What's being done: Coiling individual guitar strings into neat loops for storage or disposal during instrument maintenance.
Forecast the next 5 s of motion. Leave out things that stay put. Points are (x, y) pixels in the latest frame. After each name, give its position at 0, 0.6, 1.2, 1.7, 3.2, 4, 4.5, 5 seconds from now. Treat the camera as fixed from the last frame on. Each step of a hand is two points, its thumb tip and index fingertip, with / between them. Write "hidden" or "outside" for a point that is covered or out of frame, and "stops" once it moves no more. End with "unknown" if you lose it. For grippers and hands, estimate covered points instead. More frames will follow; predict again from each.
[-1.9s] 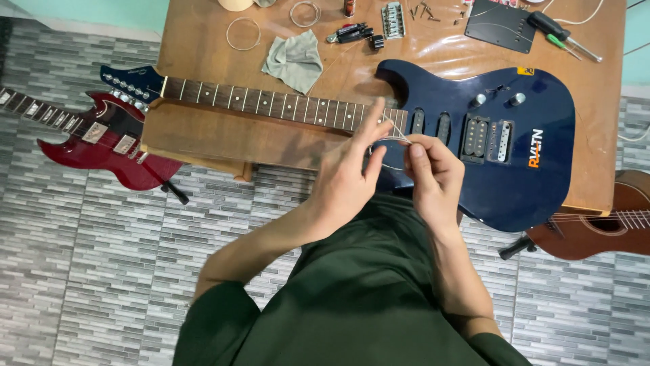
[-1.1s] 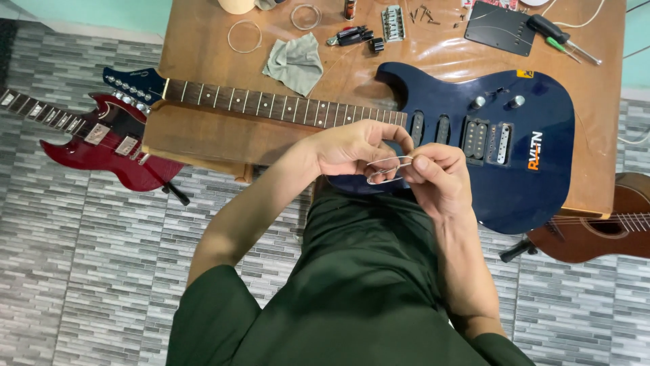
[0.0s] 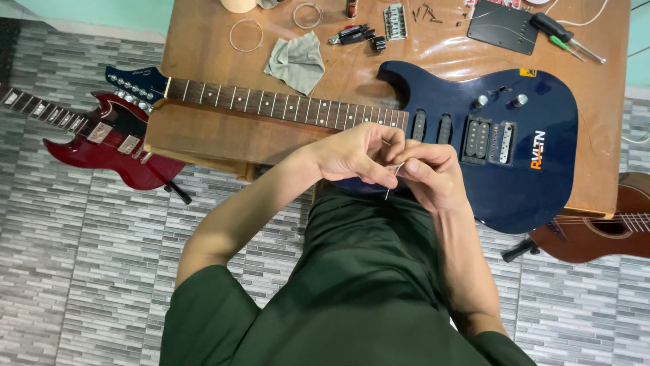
coiled silver guitar string: (392, 175) (380, 149) (394, 171) (397, 177) (384, 146) (232, 41) (241, 31) (241, 31)
left hand: (396, 182)/(391, 158) (390, 159)/(387, 137) (380, 148)/(395, 144) (387, 165)/(383, 165) (388, 148)/(385, 103) (216, 36)/(219, 43) (211, 35)/(209, 48) (269, 58)/(275, 53)
right hand: (402, 165)/(394, 159) (392, 154)/(395, 152) (407, 154)/(407, 156) (400, 170)/(400, 168) (408, 128)/(404, 138) (384, 133)/(380, 126) (442, 145)/(439, 139) (472, 134)/(467, 134)

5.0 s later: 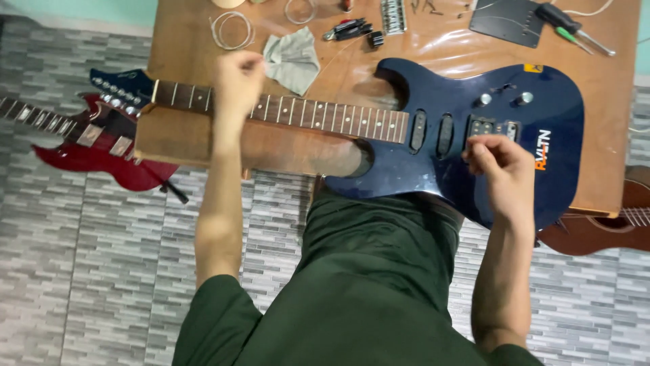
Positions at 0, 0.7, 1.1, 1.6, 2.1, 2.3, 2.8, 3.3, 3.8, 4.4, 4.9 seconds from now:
thin silver guitar string: hidden outside (444, 80) (436, 111) (442, 155) (442, 179) (460, 217) (473, 170) (465, 153) (428, 171) (423, 173)
left hand: (262, 64)/(267, 59) (374, 8)/(370, 12) (414, 102)/(415, 109) (370, 105)/(377, 122) (426, 152)/(427, 165) (429, 182)/(406, 201) (412, 216)/(404, 235) (438, 221)/(433, 183) (387, 150)/(384, 191) (430, 160)/(430, 188) (416, 166)/(397, 175)
right hand: (475, 144)/(470, 143) (431, 24)/outside (438, 60)/(470, 20) (496, 125)/(486, 118) (452, 175)/(452, 159) (465, 177)/(461, 181) (511, 219)/(507, 218) (510, 184)/(494, 189) (486, 158)/(477, 154) (420, 176)/(421, 166) (426, 180)/(433, 181)

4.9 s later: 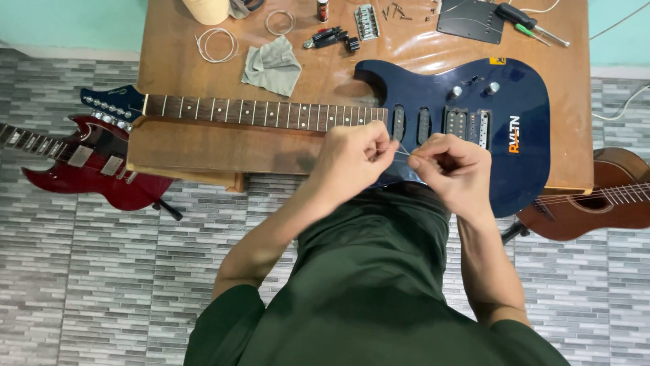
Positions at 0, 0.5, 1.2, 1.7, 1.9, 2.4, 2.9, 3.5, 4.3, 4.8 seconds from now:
thin silver guitar string: (402, 151) (392, 147) (405, 163) (399, 172) (397, 180) (393, 179) (403, 164) (411, 173) (400, 181) (394, 169)
left hand: (396, 145)/(378, 155) (391, 159)/(377, 112) (403, 155)/(404, 113) (336, 128)/(364, 126) (377, 155)/(401, 164) (387, 181)/(389, 178) (400, 165)/(399, 165) (398, 174)/(400, 178) (386, 184)/(396, 181) (312, 153)/(319, 96)
right hand: (406, 158)/(413, 158) (403, 153)/(402, 160) (418, 168)/(422, 172) (431, 164)/(428, 169) (424, 170)/(423, 174) (392, 168)/(396, 177) (403, 163)/(406, 170) (428, 173)/(419, 174) (410, 169)/(408, 167) (423, 164)/(415, 161)

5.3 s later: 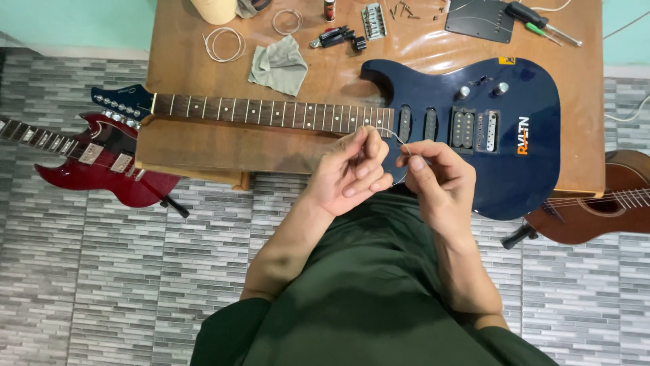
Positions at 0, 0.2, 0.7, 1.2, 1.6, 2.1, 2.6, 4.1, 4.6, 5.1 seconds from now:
thin silver guitar string: (390, 140) (395, 137) (397, 170) (403, 134) (398, 157) (403, 135) (387, 145) (393, 141) (398, 140) (385, 142)
left hand: (360, 130)/(372, 152) (370, 137)/(384, 152) (400, 151)/(397, 174) (381, 129)/(380, 153) (398, 131)/(405, 148) (396, 127)/(389, 154) (363, 108)/(372, 125) (378, 116)/(383, 133) (384, 116)/(391, 139) (372, 117)/(380, 137)
right hand: (412, 158)/(405, 149) (415, 158)/(408, 149) (407, 178)/(402, 172) (417, 129)/(406, 135) (396, 175)/(392, 175) (413, 130)/(408, 137) (407, 170)/(396, 157) (425, 136)/(415, 126) (406, 167)/(393, 176) (421, 159)/(418, 156)

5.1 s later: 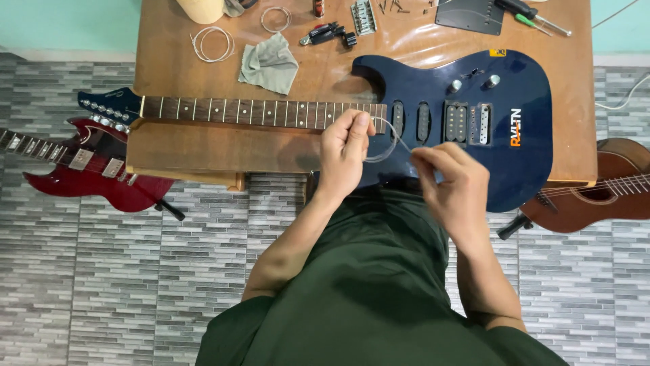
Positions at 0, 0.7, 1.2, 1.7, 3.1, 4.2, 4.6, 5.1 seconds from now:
thin silver guitar string: (377, 140) (394, 150) (386, 143) (380, 150) (387, 149) (404, 154) (394, 171) (394, 161)
left hand: (363, 115)/(372, 136) (381, 133)/(391, 149) (368, 132)/(380, 143) (358, 150)/(377, 157) (380, 137)/(372, 105) (393, 142)/(388, 163) (392, 144)/(387, 173) (380, 140)/(390, 159)
right hand: (414, 156)/(411, 154) (407, 186)/(401, 186) (392, 159)/(393, 153) (391, 158)/(394, 153) (409, 153)/(406, 157) (428, 139)/(424, 156) (419, 159)/(419, 158) (408, 171)/(392, 181)

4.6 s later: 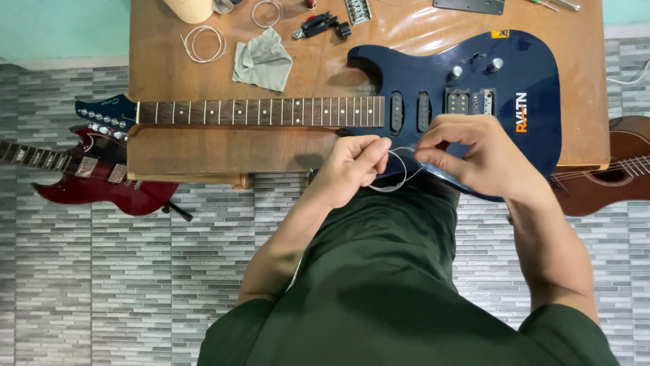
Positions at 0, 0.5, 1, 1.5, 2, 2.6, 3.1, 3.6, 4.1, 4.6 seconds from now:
thin silver guitar string: (389, 170) (389, 160) (396, 167) (397, 174) (400, 185) (394, 195) (382, 207) (338, 152) (197, 45) (205, 46)
left hand: (386, 141)/(383, 172) (373, 138)/(385, 158) (399, 154)/(401, 159) (381, 151)/(395, 163) (403, 167)/(415, 158) (393, 169)/(400, 164) (378, 206)/(375, 206) (337, 132)/(336, 135) (186, 42)/(174, 42) (174, 27)/(176, 33)
right hand: (414, 156)/(414, 155) (403, 169)/(388, 181) (404, 166)/(400, 174) (409, 170)/(413, 162) (409, 170)/(414, 171) (396, 173)/(400, 165) (379, 199)/(382, 199) (361, 145)/(365, 119) (391, 145)/(388, 146) (421, 145)/(422, 145)

